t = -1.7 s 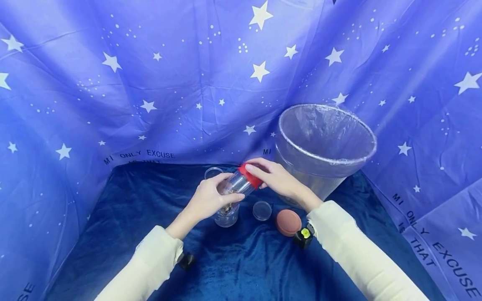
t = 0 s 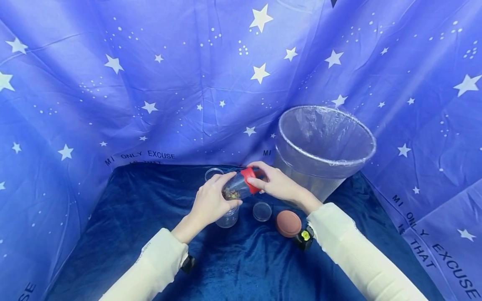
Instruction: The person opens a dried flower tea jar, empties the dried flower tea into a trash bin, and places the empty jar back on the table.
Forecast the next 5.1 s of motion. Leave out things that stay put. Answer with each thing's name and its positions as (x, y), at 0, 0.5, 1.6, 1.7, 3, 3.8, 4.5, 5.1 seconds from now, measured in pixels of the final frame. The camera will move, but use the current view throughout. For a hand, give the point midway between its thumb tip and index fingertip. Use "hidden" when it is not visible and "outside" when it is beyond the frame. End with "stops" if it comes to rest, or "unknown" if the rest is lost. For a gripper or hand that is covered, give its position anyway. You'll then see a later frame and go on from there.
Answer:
clear plastic tea jar: (234, 188) (232, 187) (230, 186) (230, 186) (231, 188) (229, 183) (224, 177) (221, 175)
red jar lid: (252, 181) (250, 178) (248, 179) (246, 180) (249, 182) (248, 175) (250, 171) (251, 177)
left hand: (246, 188) (244, 187) (240, 186) (239, 186) (239, 188) (234, 184) (226, 178) (224, 176)
right hand: (252, 174) (255, 164) (248, 173) (248, 173) (253, 173) (254, 166) (256, 163) (256, 171)

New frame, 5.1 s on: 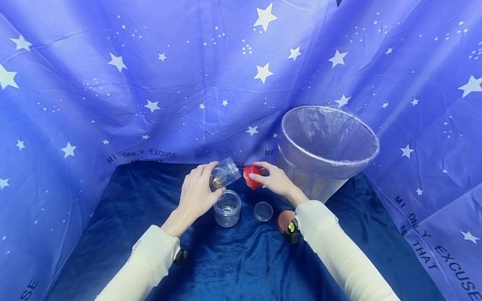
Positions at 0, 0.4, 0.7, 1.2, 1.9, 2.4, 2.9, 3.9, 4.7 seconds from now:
red jar lid: (253, 176) (255, 185) (254, 188) (253, 189) (253, 188) (250, 192) (251, 193) (247, 195) (247, 196)
right hand: (258, 171) (260, 178) (259, 181) (259, 183) (257, 185) (255, 190) (255, 193) (249, 197) (253, 200)

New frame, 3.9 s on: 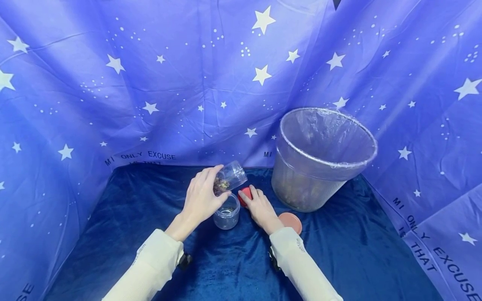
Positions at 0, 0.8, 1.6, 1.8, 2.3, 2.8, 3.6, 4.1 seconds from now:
clear plastic tea jar: (230, 177) (230, 177) (228, 177) (226, 177) (226, 176) (227, 175) (225, 171) (225, 168)
left hand: (233, 180) (232, 180) (231, 179) (229, 179) (229, 178) (229, 177) (227, 173) (227, 170)
right hand: (248, 199) (252, 202) (250, 197) (253, 192) (254, 181) (260, 173) (265, 161) (266, 152)

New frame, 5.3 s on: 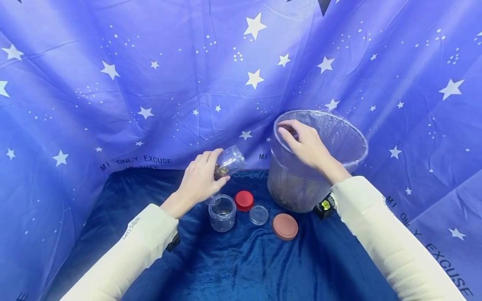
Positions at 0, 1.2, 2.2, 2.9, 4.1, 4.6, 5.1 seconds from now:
clear plastic tea jar: (229, 162) (237, 152) (242, 147) (249, 147) (276, 140) (280, 140) (280, 138)
left hand: (231, 164) (239, 154) (246, 148) (254, 146) (274, 143) (273, 141) (272, 137)
right hand: (286, 127) (356, 123) (372, 142) (373, 148) stops

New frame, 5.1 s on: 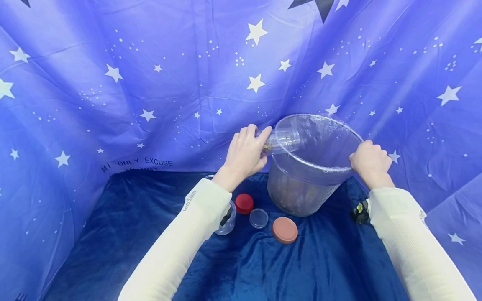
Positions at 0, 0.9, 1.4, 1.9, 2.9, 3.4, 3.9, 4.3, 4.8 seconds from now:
left hand: (273, 140) (273, 132) (280, 126) (282, 128) (279, 127) (286, 127) (286, 128) (283, 131) (275, 133)

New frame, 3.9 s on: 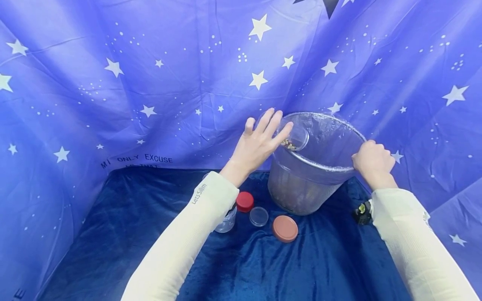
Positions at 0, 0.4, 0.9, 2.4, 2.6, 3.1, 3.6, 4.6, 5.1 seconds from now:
left hand: (289, 126) (285, 129) (277, 131) (296, 136) (295, 136) (299, 131) (310, 132) (297, 134) (290, 137)

